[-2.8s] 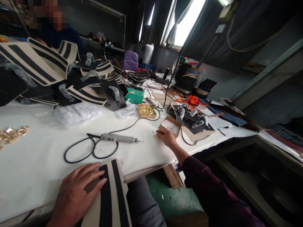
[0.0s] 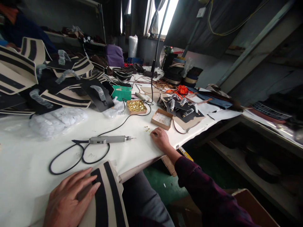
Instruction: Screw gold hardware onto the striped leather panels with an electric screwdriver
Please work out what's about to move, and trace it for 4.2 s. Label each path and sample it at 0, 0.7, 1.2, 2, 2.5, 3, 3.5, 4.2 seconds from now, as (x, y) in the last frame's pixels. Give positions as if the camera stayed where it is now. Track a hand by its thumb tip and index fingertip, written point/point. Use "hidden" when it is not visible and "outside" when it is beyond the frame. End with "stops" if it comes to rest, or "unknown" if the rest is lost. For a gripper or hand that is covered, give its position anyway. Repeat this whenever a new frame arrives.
right hand: (153, 134)/(151, 135) (152, 131)/(151, 133) (153, 130)/(152, 131) (151, 130)/(148, 130) (150, 128)/(149, 129) (151, 128)/(148, 128) (147, 128)/(146, 129) (155, 129)/(153, 129)

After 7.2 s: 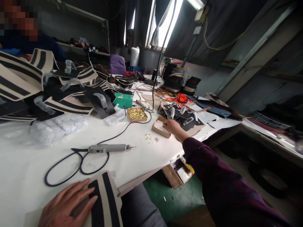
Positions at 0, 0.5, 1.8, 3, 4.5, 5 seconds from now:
right hand: (164, 126)/(164, 127) (158, 129)/(159, 126) (154, 143)/(154, 145) (158, 129)/(159, 126) (154, 144)/(154, 146) (153, 144)/(154, 145)

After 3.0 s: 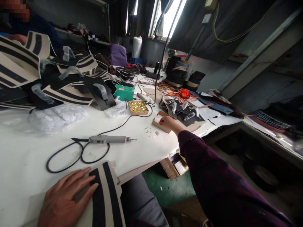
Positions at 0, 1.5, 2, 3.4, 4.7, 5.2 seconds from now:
right hand: (159, 123)/(160, 120) (154, 137)/(154, 139) (153, 137)/(154, 138) (153, 136)/(153, 136) (151, 132)/(151, 133) (152, 132)/(152, 134)

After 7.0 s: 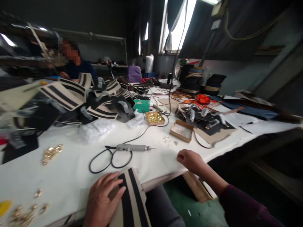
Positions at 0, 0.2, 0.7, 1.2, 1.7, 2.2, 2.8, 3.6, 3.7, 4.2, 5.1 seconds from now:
right hand: (180, 159)/(178, 160) (179, 158)/(178, 160) (177, 160)/(178, 164) (178, 173)/(176, 170) (173, 156)/(172, 158) (171, 147)/(168, 148) (170, 147)/(168, 148) (171, 147)/(169, 145) (174, 147)/(171, 146) (172, 152)/(169, 153) (174, 173)/(173, 172)

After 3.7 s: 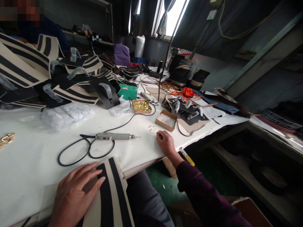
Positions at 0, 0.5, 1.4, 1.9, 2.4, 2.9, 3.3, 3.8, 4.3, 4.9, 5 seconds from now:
right hand: (159, 136)/(156, 134) (157, 140)/(154, 141) (157, 159)/(156, 159) (160, 136)/(158, 138) (155, 134)/(153, 135) (156, 134)/(155, 136) (156, 134)/(154, 136) (157, 136)/(155, 136) (160, 135)/(157, 135) (157, 150)/(156, 149) (157, 155)/(156, 153)

